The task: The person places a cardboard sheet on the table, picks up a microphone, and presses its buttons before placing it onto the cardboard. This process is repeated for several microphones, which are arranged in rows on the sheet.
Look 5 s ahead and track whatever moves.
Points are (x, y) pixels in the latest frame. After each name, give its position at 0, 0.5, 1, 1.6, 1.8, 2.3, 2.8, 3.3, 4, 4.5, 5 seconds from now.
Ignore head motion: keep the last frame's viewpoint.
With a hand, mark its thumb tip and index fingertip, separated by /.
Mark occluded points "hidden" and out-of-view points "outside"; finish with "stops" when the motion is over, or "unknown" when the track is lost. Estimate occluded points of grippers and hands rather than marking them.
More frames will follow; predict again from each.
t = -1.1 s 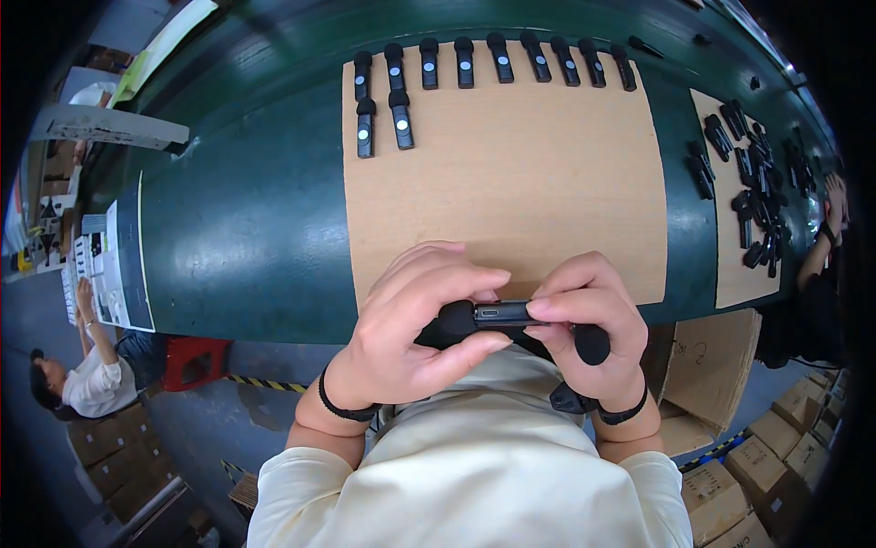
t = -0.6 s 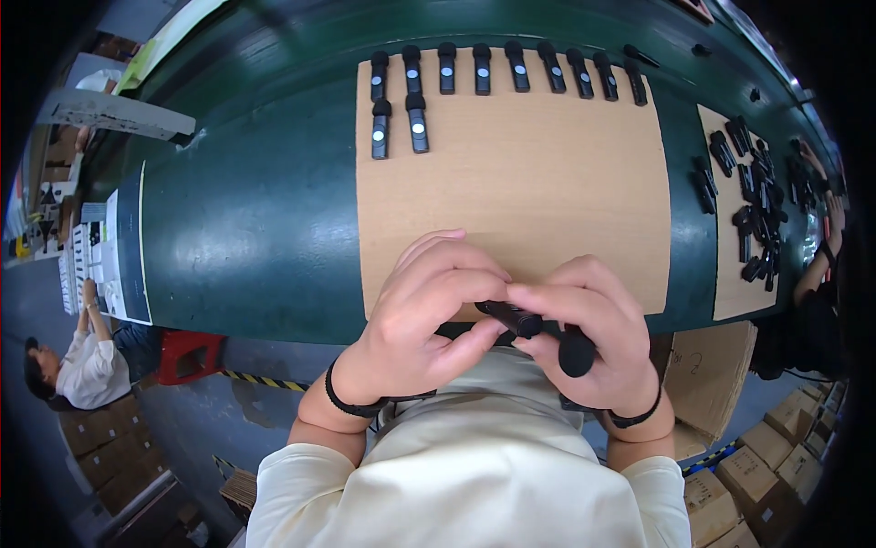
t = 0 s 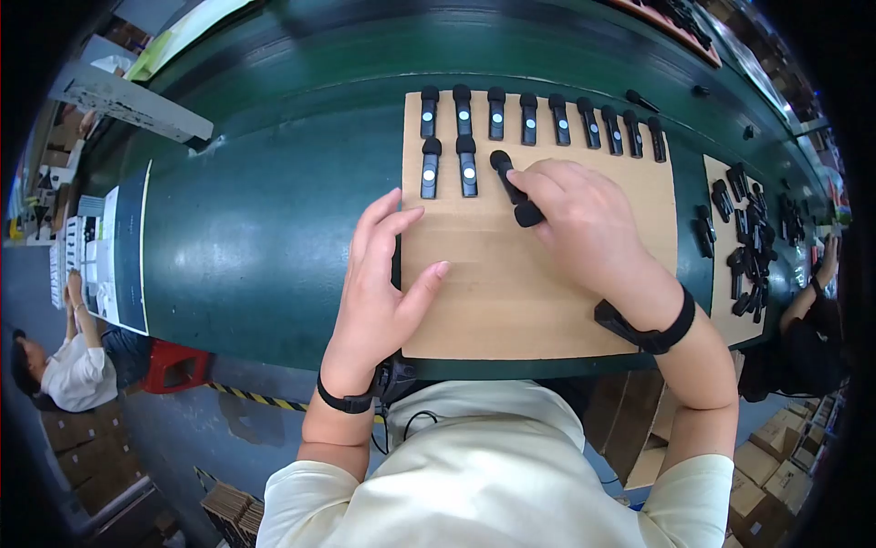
black clip-on microphone: (530, 214) (516, 209) (525, 308) (557, 347) (557, 350) (563, 343) (563, 333) (556, 257) (533, 169) stops
black clip-on microphone: (642, 100) (642, 100) (642, 100) (642, 100) (642, 100) (642, 100) (642, 100) (642, 100) (642, 100) (642, 100) (442, 70)
black clip-on microphone: (749, 132) (749, 132) (749, 132) (749, 132) (749, 132) (749, 132) (749, 132) (749, 132) (749, 132) (749, 132) (681, 81)
left hand: (438, 269)/(421, 216) (443, 277)/(425, 221) (491, 336)/(491, 292) (524, 355)/(533, 325) (521, 355)/(537, 333) (521, 349)/(541, 333) (524, 344)/(533, 328) (473, 325)/(474, 297) (348, 228)/(343, 208) (360, 99)/(358, 83) (429, 82)/(440, 63)
right hand: (538, 213)/(519, 183) (532, 219)/(515, 180) (525, 338)/(519, 285) (547, 352)/(557, 322) (548, 354)/(561, 324) (555, 332)/(564, 313) (575, 333)/(584, 304) (565, 269)/(557, 241) (551, 211)/(544, 194) (698, 155)/(698, 141) (679, 94)/(675, 80)

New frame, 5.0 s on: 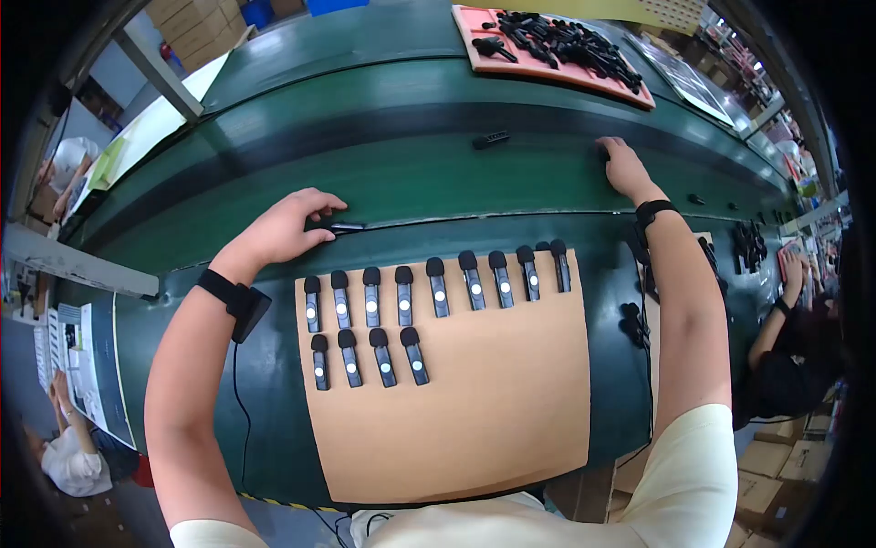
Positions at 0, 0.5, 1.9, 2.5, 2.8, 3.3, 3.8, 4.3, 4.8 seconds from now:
black clip-on microphone: (335, 226) (315, 213) (629, 432) (624, 298) (622, 299) (614, 296) stops
black clip-on microphone: (604, 152) (488, 156) (621, 272) stops
black clip-on microphone: (490, 140) (466, 138) (619, 242) stops
black clip-on microphone: (695, 200) (695, 200) (695, 200) (695, 200) (695, 200) (648, 193) (640, 211) (648, 245) (648, 245)
left hand: (329, 236)/(339, 210) (314, 224)/(312, 218) (564, 390)/(554, 381) (242, 269)/(244, 265) (204, 350)/(191, 331) (237, 409)/(200, 355) (236, 410)/(201, 356) (238, 400)/(209, 365) (262, 439)/(253, 398)
right hand: (607, 159)/(602, 143) (496, 160)/(486, 147) (603, 373)/(604, 342) (609, 301)/(616, 282) (613, 295)/(621, 277) (642, 202)/(646, 186) (642, 217)/(645, 208) (652, 359)/(656, 339) (605, 416)/(624, 390)

